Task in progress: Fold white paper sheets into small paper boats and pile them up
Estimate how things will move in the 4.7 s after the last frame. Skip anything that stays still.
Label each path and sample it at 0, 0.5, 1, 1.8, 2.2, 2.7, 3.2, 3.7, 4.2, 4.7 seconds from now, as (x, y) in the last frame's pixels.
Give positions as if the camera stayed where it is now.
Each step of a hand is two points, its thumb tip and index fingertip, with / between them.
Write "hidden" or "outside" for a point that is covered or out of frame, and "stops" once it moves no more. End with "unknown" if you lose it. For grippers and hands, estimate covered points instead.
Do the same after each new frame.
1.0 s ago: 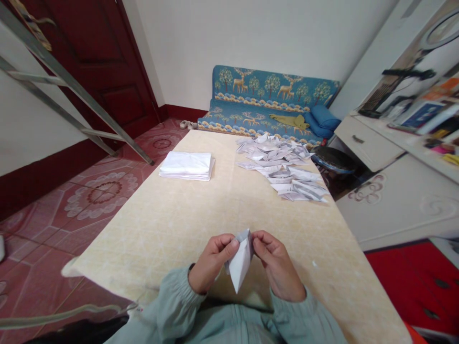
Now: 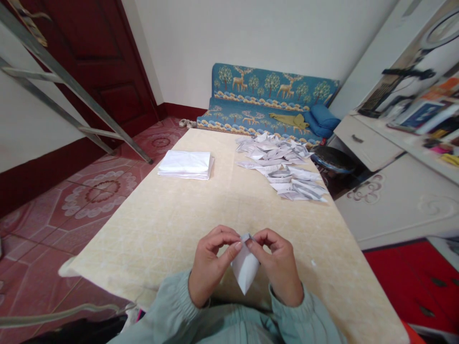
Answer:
folded white paper sheet: (245, 265) (241, 254) (243, 235) (236, 250) (241, 245) (241, 251) (245, 240) (239, 245) (237, 231) (237, 229)
left hand: (240, 245)/(243, 245) (243, 248)/(242, 245) (236, 245)/(235, 244) (234, 238)/(231, 239) (240, 240)/(233, 238) (234, 236)/(230, 240) (223, 228)/(230, 226) (238, 240)/(239, 242) (234, 247)/(239, 234) (233, 238)/(237, 239)
right hand: (248, 240)/(253, 248) (249, 244)/(248, 247) (240, 251)/(242, 237) (247, 243)/(245, 247) (246, 243)/(247, 240) (250, 239)/(249, 246) (261, 252)/(255, 253) (248, 256)/(237, 253) (249, 243)/(237, 236) (246, 238)/(239, 238)

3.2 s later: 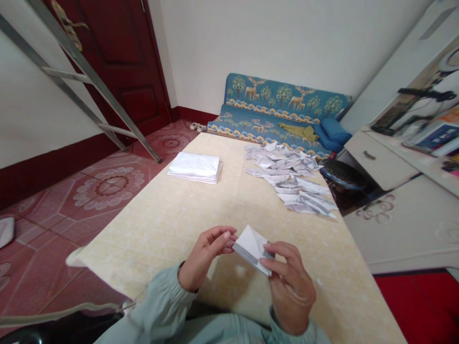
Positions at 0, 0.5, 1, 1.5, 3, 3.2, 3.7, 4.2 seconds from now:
folded white paper sheet: (252, 249) (245, 253) (242, 238) stops
left hand: (231, 234)/(237, 233) (245, 249)/(245, 251) (239, 255)/(244, 242) (238, 246)/(242, 247) (240, 250)/(242, 244) (240, 244)/(242, 242) (241, 244)/(242, 243) (241, 244)/(244, 246)
right hand: (268, 263)/(262, 264) (254, 266)/(243, 262) (254, 253)/(242, 244) (250, 247)/(243, 246) (248, 246)/(243, 246) (249, 244)/(244, 245) (246, 247)/(244, 245) (250, 246)/(244, 249)

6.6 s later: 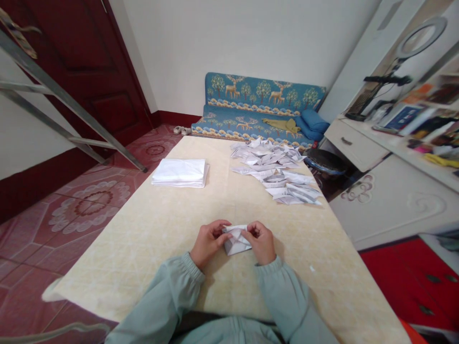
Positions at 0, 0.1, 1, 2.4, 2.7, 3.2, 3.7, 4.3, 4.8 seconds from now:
folded white paper sheet: (237, 240) (238, 240) (232, 237) (234, 223) (235, 234) (236, 231) stops
left hand: (232, 235)/(232, 228) (233, 234)/(232, 234) (230, 228)/(226, 233) (224, 223)/(229, 223) (224, 242)/(236, 235) (232, 236)/(231, 240) (231, 230)/(229, 233) stops
right hand: (243, 231)/(248, 233) (244, 231)/(246, 231) (241, 232)/(243, 233) (242, 225)/(238, 227) (240, 237)/(237, 242) (240, 234)/(241, 239) (239, 230)/(243, 233) (243, 235)/(247, 238) (244, 234)/(247, 237)

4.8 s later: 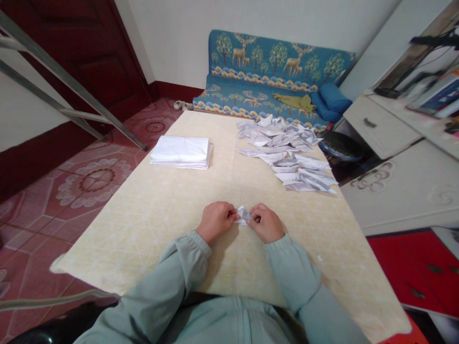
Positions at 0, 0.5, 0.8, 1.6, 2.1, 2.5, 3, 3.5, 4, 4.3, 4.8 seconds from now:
left hand: (238, 216)/(233, 217) (238, 218)/(234, 208) (239, 218)/(237, 208) (234, 208)/(235, 204) (247, 222)/(241, 223) (240, 208)/(240, 217) (247, 217)/(245, 215) (230, 202)/(237, 214) (244, 223)/(244, 196) (238, 209)/(241, 211) (241, 211)/(244, 216)
right hand: (249, 221)/(253, 224) (247, 219)/(250, 209) (245, 219)/(249, 220) (248, 217)/(252, 221) (248, 215)/(252, 222) (249, 214)/(248, 216) (249, 216)/(249, 225) (247, 221)/(247, 229) (248, 215)/(245, 222) (243, 220)/(238, 230) (247, 220)/(243, 225)

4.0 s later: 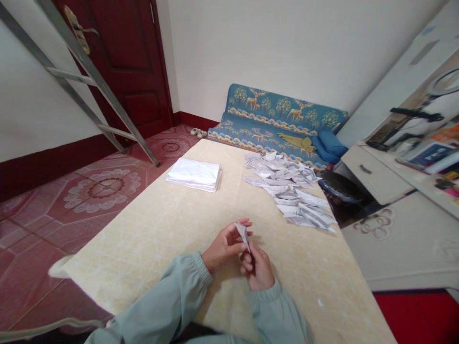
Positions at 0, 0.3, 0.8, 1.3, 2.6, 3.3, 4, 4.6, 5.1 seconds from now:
folded white paper sheet: (244, 236) (241, 239) (243, 243) (242, 244) (242, 252) (250, 254) (243, 245) (250, 246) (245, 251)
left hand: (246, 247)/(248, 222) (242, 233)/(243, 236) (244, 235)/(246, 242) (242, 234)/(245, 240) (244, 242)/(243, 255) (252, 273)/(250, 256) (249, 253)/(247, 247) (242, 233)/(249, 228) (249, 254)/(249, 250)
right hand: (250, 241)/(246, 248) (245, 245)/(238, 256) (249, 245)/(244, 251) (246, 249)/(244, 248) (246, 241)/(246, 252) (250, 245)/(253, 238) (252, 249)/(252, 245) (260, 245)/(261, 244) (248, 248)/(250, 238)

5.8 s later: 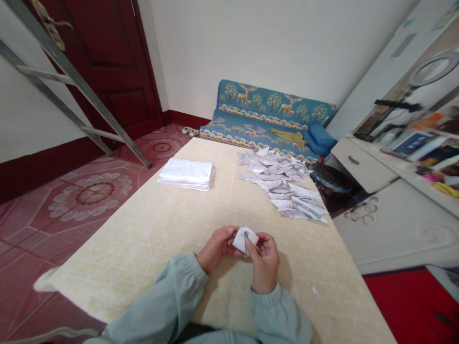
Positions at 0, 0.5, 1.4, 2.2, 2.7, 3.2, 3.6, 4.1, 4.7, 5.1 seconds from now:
folded white paper sheet: (245, 240) (241, 247) (242, 236) (239, 250) (240, 250) (242, 237) stops
left hand: (237, 232)/(244, 232) (245, 245)/(246, 242) (238, 234)/(240, 235) (241, 239)/(239, 246) (243, 243)/(239, 247) (242, 240)/(245, 235) (241, 242)/(245, 235) (239, 246)/(245, 240) stops
right hand: (249, 240)/(257, 235) (248, 240)/(248, 239) (246, 240)/(247, 245) (240, 245)/(240, 251) (244, 243)/(246, 252) (250, 242)/(247, 235) (246, 246)/(242, 236) stops

